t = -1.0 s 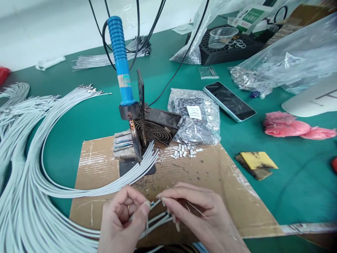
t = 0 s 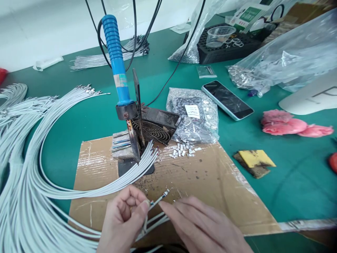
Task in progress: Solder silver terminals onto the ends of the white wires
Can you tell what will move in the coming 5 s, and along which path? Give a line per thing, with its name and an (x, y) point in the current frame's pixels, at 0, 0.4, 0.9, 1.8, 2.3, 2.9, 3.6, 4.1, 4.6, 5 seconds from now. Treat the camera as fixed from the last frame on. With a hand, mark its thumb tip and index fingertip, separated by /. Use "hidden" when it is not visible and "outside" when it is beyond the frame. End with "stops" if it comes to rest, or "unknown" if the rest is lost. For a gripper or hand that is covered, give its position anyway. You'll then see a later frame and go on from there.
bunch of white wires with silver terminals: (150, 214) (149, 214) (149, 213) (148, 213) (148, 208) (148, 206) (140, 188) (135, 176) (135, 173) (135, 173)
thin solder wire: (195, 223) (197, 228) (200, 235) (195, 219) (192, 211) (194, 215) (180, 194) (173, 188) stops
left hand: (154, 195)/(145, 206) (154, 196)/(146, 208) (159, 199)/(146, 208) (157, 202)/(146, 208) (156, 202)/(148, 209) (157, 204)/(150, 209) (147, 185)/(144, 189) (143, 175)/(139, 178) (143, 172)/(139, 175) (141, 170)/(137, 174)
right hand: (180, 218)/(161, 207) (157, 203)/(149, 205) (162, 210)/(151, 203) (173, 208)/(160, 200) (156, 195)/(157, 207) (158, 198)/(151, 200) (181, 179)/(171, 175) (164, 177)/(168, 191) (157, 175)/(162, 187) (156, 173)/(160, 185)

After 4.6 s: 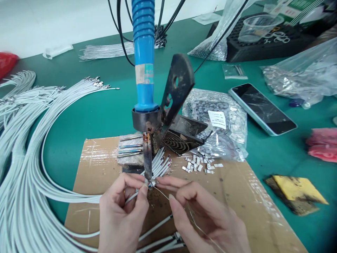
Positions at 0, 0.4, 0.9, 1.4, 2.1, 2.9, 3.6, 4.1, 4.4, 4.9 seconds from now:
left hand: (151, 188)/(147, 192) (150, 185)/(145, 191) (149, 181)/(144, 186) (148, 181)/(144, 187) (148, 181)/(143, 185) (147, 181)/(144, 185) (148, 182)/(143, 186) stops
right hand: (170, 196)/(175, 213) (168, 192)/(173, 211) (168, 190)/(173, 209) (168, 190)/(173, 210) (168, 192)/(173, 212) (166, 191)/(171, 211) stops

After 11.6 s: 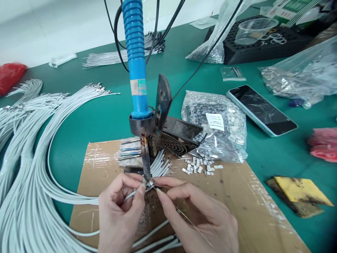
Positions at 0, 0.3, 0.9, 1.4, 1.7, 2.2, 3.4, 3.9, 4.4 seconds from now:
bunch of white wires with silver terminals: (141, 190) (141, 190) (141, 191) (151, 231) outside outside outside outside outside
thin solder wire: (190, 221) (189, 220) (190, 222) (208, 251) outside hidden hidden hidden hidden
yellow sponge: (302, 190) (302, 190) (302, 190) (302, 190) (302, 190) (302, 190) (302, 190) (291, 185) (204, 192)
left hand: (148, 186)/(144, 192) (148, 186)/(144, 191) (149, 186)/(144, 191) (160, 222)/(155, 233) outside outside outside outside (111, 246)/(116, 238)
right hand: (161, 192)/(162, 207) (159, 192)/(161, 206) (160, 193)/(161, 209) (174, 213)/(178, 238) outside outside outside (322, 177)/(322, 174) (217, 191)/(223, 185)

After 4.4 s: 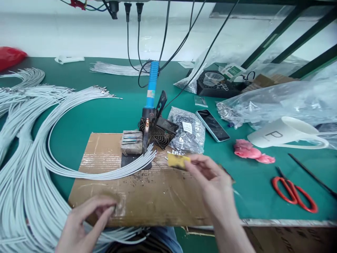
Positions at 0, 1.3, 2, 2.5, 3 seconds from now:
yellow sponge: (179, 162) (145, 159) (209, 167) (224, 169) (224, 169)
bundle of stripped white wires: (117, 174) (117, 174) (116, 176) (115, 190) (115, 188)
left hand: (114, 198)/(117, 195) (139, 162)/(144, 160) (111, 179)/(110, 172) (97, 190)/(98, 190) unknown
right hand: (185, 160)/(189, 159) (150, 163)/(144, 159) (207, 165)/(209, 161) unknown

